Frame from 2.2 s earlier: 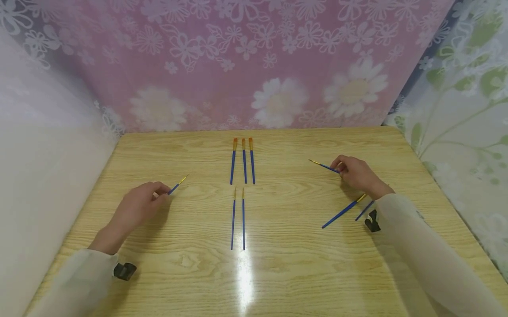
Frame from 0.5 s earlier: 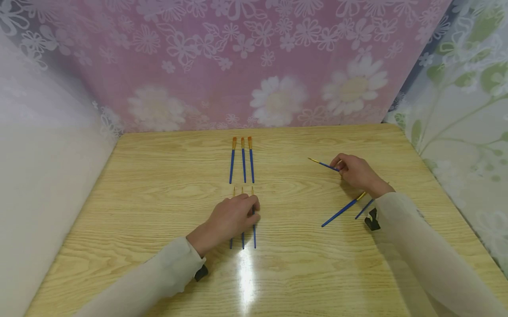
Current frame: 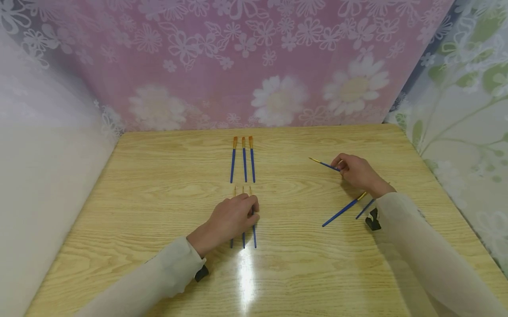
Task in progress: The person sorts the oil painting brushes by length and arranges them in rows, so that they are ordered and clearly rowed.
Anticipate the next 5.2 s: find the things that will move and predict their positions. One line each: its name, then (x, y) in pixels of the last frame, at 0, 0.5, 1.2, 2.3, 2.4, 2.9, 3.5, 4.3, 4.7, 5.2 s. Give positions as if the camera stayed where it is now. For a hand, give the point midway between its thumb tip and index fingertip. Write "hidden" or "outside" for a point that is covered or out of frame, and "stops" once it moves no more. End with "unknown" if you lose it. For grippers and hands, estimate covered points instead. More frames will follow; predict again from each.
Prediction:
thin blue paintbrush: (335, 169) (334, 168) (333, 169) (314, 171) (308, 173) (285, 199) (264, 216) stops
left hand: (261, 213) (256, 210) (241, 214) stops
right hand: (342, 169) (342, 169) (339, 169) (318, 171) (312, 174) (285, 195) (265, 214) (263, 213) (263, 213) (282, 204)

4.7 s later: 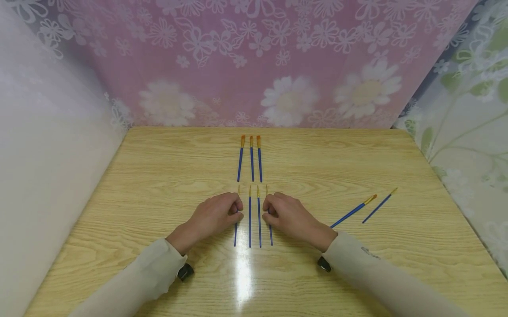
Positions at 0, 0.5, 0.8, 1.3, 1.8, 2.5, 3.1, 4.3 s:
thick blue paintbrush with orange bristles: (355, 210) (355, 210) (355, 210) (355, 210) (354, 215) (342, 213) (330, 205) (291, 178)
right hand: (271, 213) (291, 205) (316, 202) (346, 206) (357, 207) (342, 203) (330, 203) (292, 171)

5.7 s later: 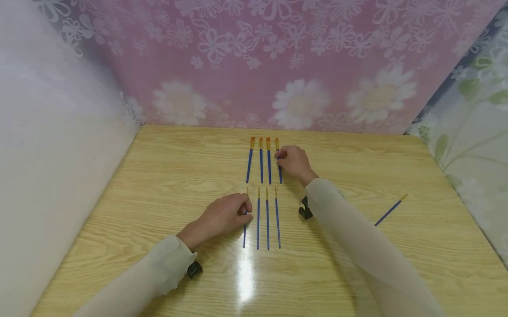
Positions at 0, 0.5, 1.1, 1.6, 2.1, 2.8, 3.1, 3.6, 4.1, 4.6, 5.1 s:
thin blue paintbrush: (390, 211) (390, 211) (390, 211) (390, 211) (390, 211) (390, 211) (393, 213) (383, 209) (382, 206) (358, 210) (321, 218)
right hand: (281, 159) (282, 158) (306, 167) (331, 179) (355, 190) (384, 206) (388, 209) (385, 206) (382, 205) (354, 204) (316, 211)

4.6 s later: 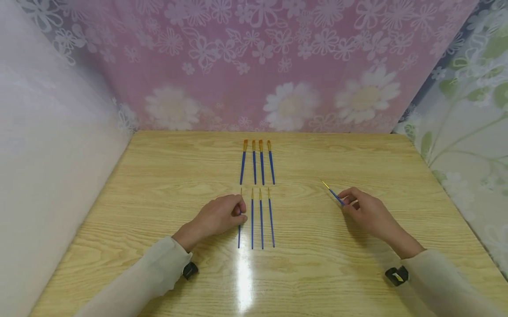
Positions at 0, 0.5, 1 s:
thin blue paintbrush: (342, 204) (308, 213) (288, 215)
right hand: (344, 201) (307, 209) (288, 211)

